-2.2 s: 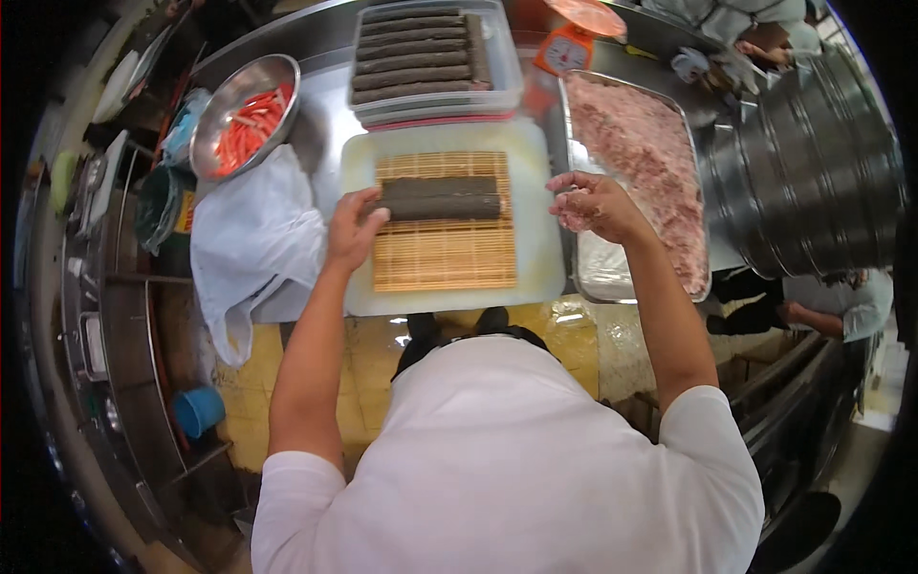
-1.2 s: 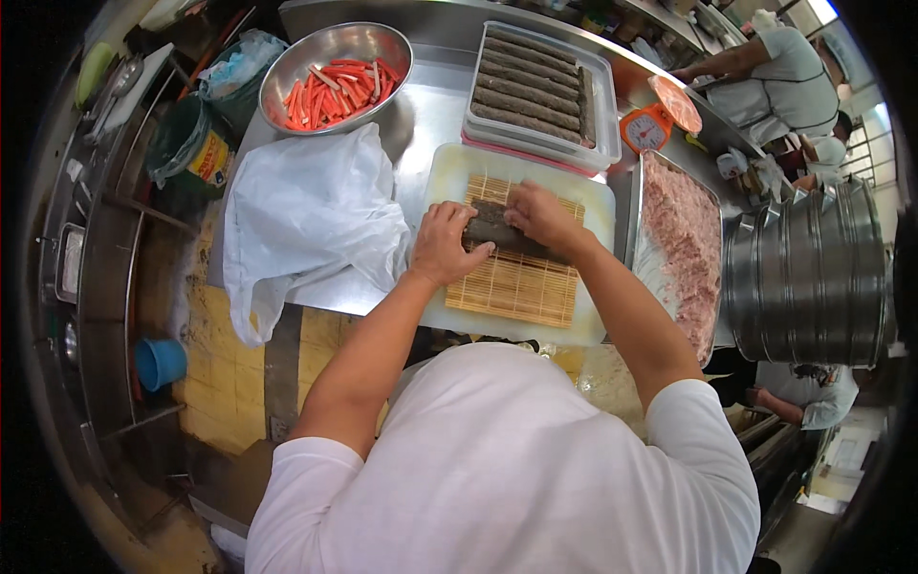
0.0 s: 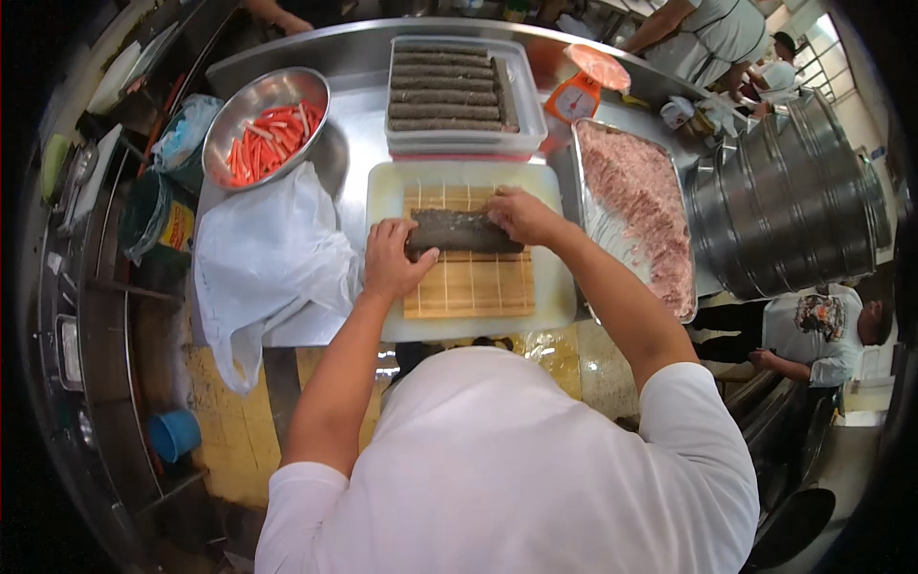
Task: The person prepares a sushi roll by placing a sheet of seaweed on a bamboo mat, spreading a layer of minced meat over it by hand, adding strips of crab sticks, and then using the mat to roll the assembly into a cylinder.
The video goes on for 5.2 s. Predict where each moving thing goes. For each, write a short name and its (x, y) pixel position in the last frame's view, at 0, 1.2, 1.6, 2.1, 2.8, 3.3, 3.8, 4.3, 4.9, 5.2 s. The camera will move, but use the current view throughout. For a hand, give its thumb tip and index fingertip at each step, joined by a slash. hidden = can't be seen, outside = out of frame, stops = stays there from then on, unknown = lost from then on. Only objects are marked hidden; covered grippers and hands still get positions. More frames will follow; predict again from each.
seaweed-wrapped meat roll: (465, 237) (467, 232) (471, 223) (465, 252) (463, 246) (457, 217) (410, 238) (406, 257) (448, 240) (464, 240)
left hand: (430, 252)/(413, 226) (444, 271)/(436, 220) (446, 243)/(453, 206) (453, 280)/(445, 225) (444, 273)/(446, 225) (456, 232)/(447, 177) (434, 229)/(418, 219) (431, 253)/(418, 246) (481, 252)/(467, 249) (492, 252)/(477, 245)
right hand: (500, 218)/(487, 213) (490, 274)/(498, 232) (489, 242)/(488, 207) (472, 275)/(488, 230) (465, 280)/(481, 232) (468, 249)/(467, 224) (552, 214)/(548, 201) (624, 235)/(622, 234) (611, 233)/(615, 233) (594, 199)/(587, 200)

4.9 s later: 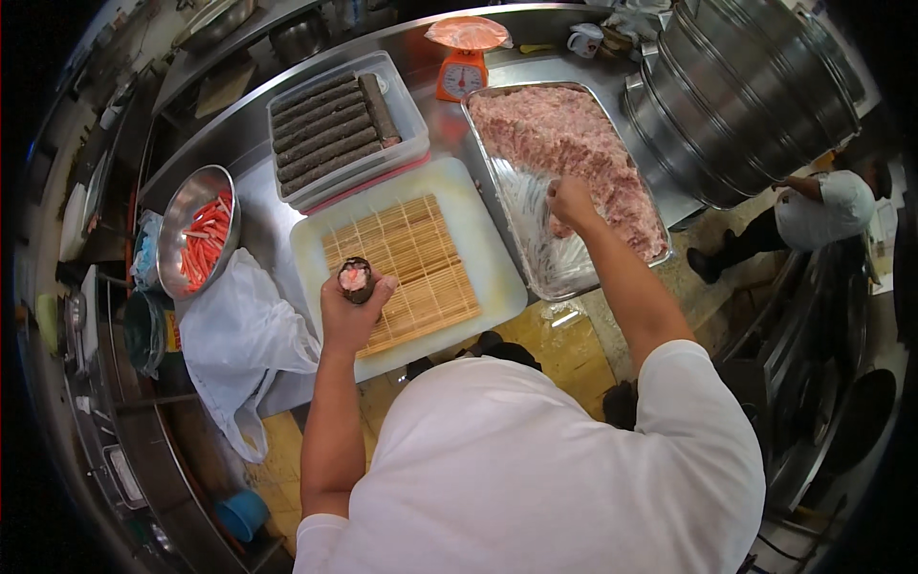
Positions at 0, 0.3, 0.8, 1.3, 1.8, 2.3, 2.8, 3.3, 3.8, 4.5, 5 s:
seaweed-wrapped meat roll: (356, 283) (371, 276) (370, 285) (358, 284) (357, 274) (355, 275) (356, 274) (353, 300) (352, 293) (394, 281) (328, 274)
left hand: (391, 281)/(378, 282) (400, 277)/(386, 275) (395, 286)/(384, 270) (381, 286)/(365, 273) (380, 282)/(368, 264) (383, 284)/(372, 266) (384, 288)/(377, 270) (377, 288)/(365, 270) (376, 279)/(374, 266) (413, 316)/(408, 272) (332, 252)/(328, 248)
right hand: (552, 194)/(558, 192) (480, 182)/(477, 185) (360, 278)/(367, 264) (349, 283)/(356, 273) (376, 288)/(333, 266) (366, 293)/(329, 268) (359, 305)/(330, 263) (352, 318)/(329, 276) (350, 325)/(330, 256) (391, 260)/(384, 287) (351, 278)/(340, 244)

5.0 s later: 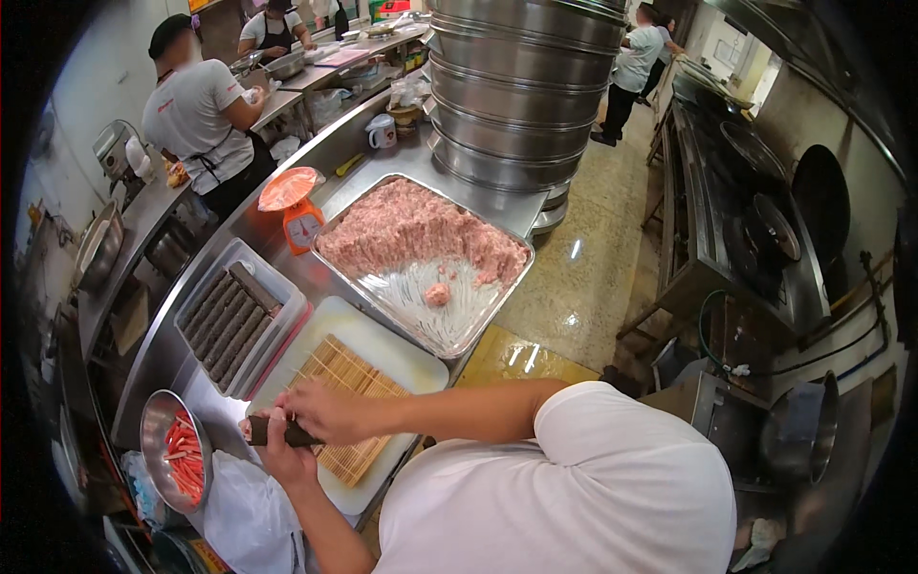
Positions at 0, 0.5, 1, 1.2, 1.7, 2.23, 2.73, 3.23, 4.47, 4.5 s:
seaweed-wrapped meat roll: (284, 432) (290, 450) (305, 432) (302, 429) (303, 429) (285, 446) (290, 448) (286, 457) (307, 440) (308, 437)
left hand: (276, 414)/(272, 412) (311, 431)/(280, 415) (331, 418)/(313, 407) (330, 417)/(312, 406) (330, 420)/(312, 408) (287, 421)/(282, 405) (294, 416)/(289, 404) (295, 433)/(285, 424) (303, 413)/(299, 419) (298, 407)/(297, 414)
right hand: (301, 426)/(279, 406) (268, 435)/(270, 450) (292, 425)/(273, 427) (288, 418)/(270, 423) (285, 419)/(274, 426) (290, 458)/(262, 430) (291, 458)/(260, 421) (289, 478)/(249, 429) (339, 453)/(302, 412) (345, 456)/(309, 418)

